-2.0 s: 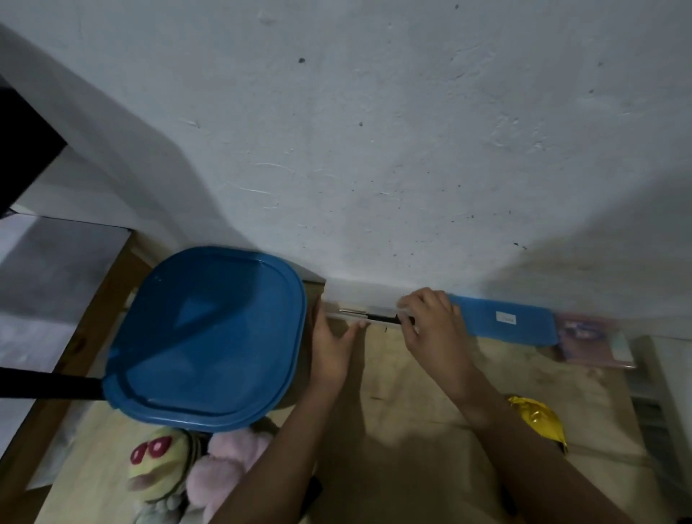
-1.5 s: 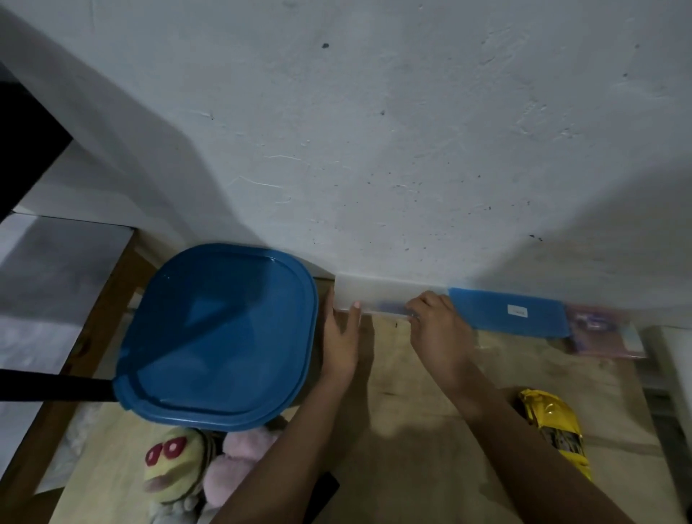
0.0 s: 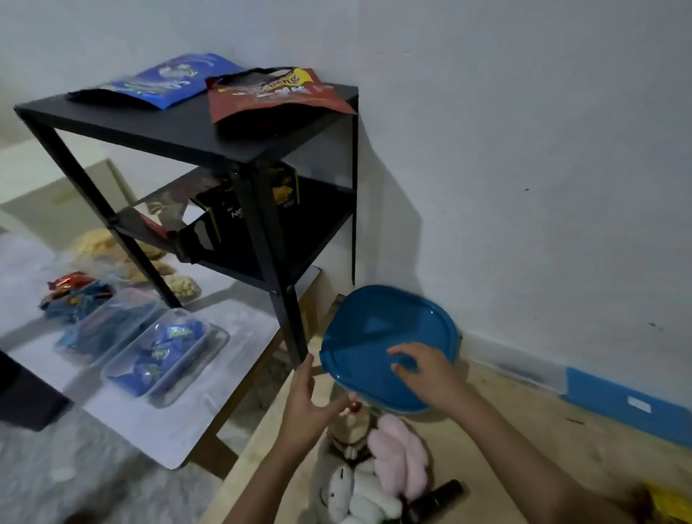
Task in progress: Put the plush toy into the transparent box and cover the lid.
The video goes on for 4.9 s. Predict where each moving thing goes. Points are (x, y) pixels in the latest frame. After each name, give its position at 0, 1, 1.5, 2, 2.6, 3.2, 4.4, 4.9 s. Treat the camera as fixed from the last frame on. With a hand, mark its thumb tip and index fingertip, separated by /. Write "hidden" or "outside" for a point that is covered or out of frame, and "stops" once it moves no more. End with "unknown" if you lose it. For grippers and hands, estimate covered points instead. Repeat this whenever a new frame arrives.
blue plastic lid: (387, 344) (388, 339) (400, 330) (427, 340) (546, 468) (548, 476) (556, 478) (556, 478)
bunch of small plush toys: (370, 467) (370, 467) (370, 467) (370, 467) (370, 467) (370, 467) (354, 460) (346, 462)
left hand: (356, 393)/(319, 352) (339, 393)/(326, 346) (344, 391)/(327, 341) (345, 390)/(331, 345) (348, 389)/(333, 346) (347, 374)/(334, 347) (357, 442)/(360, 401) (325, 432)/(325, 394)
right hand: (394, 362)/(388, 350) (318, 358)/(335, 347) (335, 333)/(354, 332) (399, 371)/(405, 356) outside/(528, 496) outside/(501, 504) (353, 521)/(363, 438) (356, 512)/(361, 466)

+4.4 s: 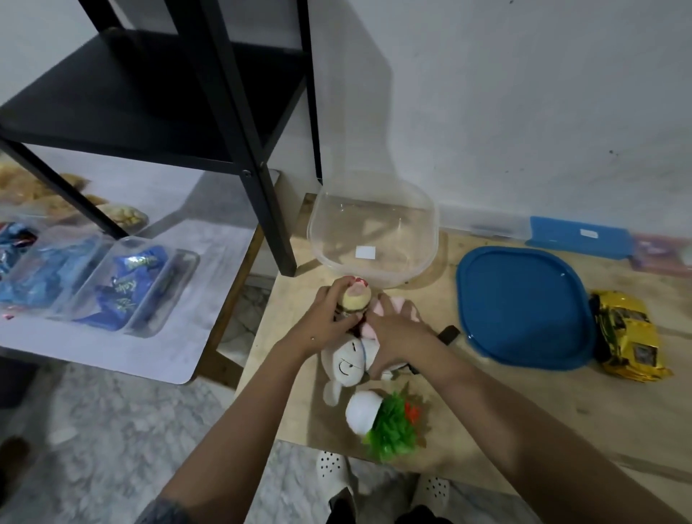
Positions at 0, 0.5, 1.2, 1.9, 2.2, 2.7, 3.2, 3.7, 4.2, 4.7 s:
bunch of small plush toys: (361, 333) (355, 335) (376, 230) (368, 232) (370, 229) (376, 241) stops
small artificial plant in white pot: (383, 420) (383, 420) (383, 420) (383, 420) (383, 420) (368, 425) (384, 385) (381, 372) (374, 307) (372, 170)
black remote control: (443, 338) (443, 338) (443, 338) (443, 338) (443, 338) (437, 353) (433, 349) (433, 349) (454, 305) (438, 201)
left hand: (363, 315)/(357, 281) (333, 311)/(326, 277) (350, 230)/(341, 195) (360, 249)/(366, 233) (366, 248)/(374, 225) (376, 426)/(402, 396) (384, 379)/(384, 349) (391, 387)/(377, 328) (390, 333)/(370, 278) (385, 185)/(356, 150)
right hand: (373, 375)/(365, 313) (375, 368)/(370, 334) (399, 257)/(395, 231) (387, 264)/(380, 232) (390, 254)/(378, 231) (424, 352)/(418, 326) (416, 347)/(430, 329) (426, 362)/(436, 325) (432, 320)/(456, 288) (437, 214)/(441, 183)

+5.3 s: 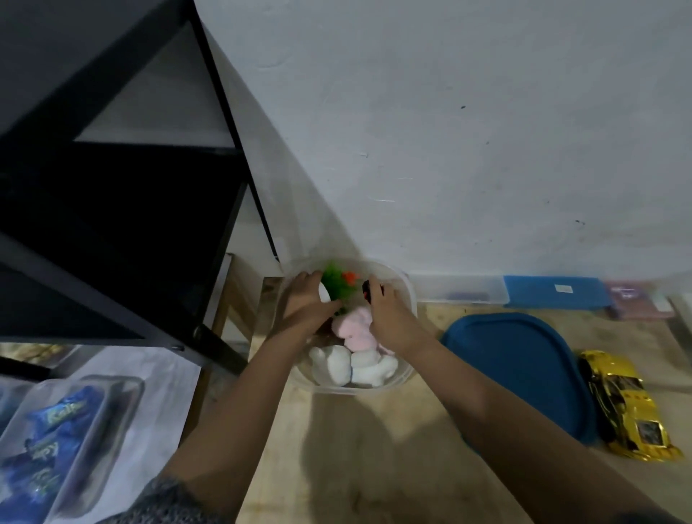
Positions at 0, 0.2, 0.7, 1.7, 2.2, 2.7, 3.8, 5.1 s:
blue plastic lid: (521, 378) (521, 378) (521, 378) (521, 378) (521, 378) (506, 381) (439, 341) (349, 323)
bunch of small plush toys: (351, 348) (351, 348) (351, 348) (348, 349) (373, 351) (359, 349) hidden hidden
small artificial plant in white pot: (335, 285) (338, 285) (337, 287) (333, 291) (320, 296) (329, 299) (329, 299) hidden
black remote control: (370, 291) (370, 293) (372, 287) (375, 302) (379, 301) (379, 301) hidden hidden
left hand: (343, 296)/(323, 270) (350, 293)/(328, 276) (349, 282)/(323, 272) (331, 312)/(318, 276) (356, 311)/(335, 278) (479, 383)/(464, 363) (395, 354)/(369, 315) (295, 327)/(276, 290)
right hand: (381, 316)/(370, 277) (379, 318)/(371, 279) (383, 306)/(377, 277) (349, 340)/(373, 296) (407, 349)/(403, 322) (561, 426)/(576, 409) (527, 363)/(526, 346) (399, 317)/(421, 293)

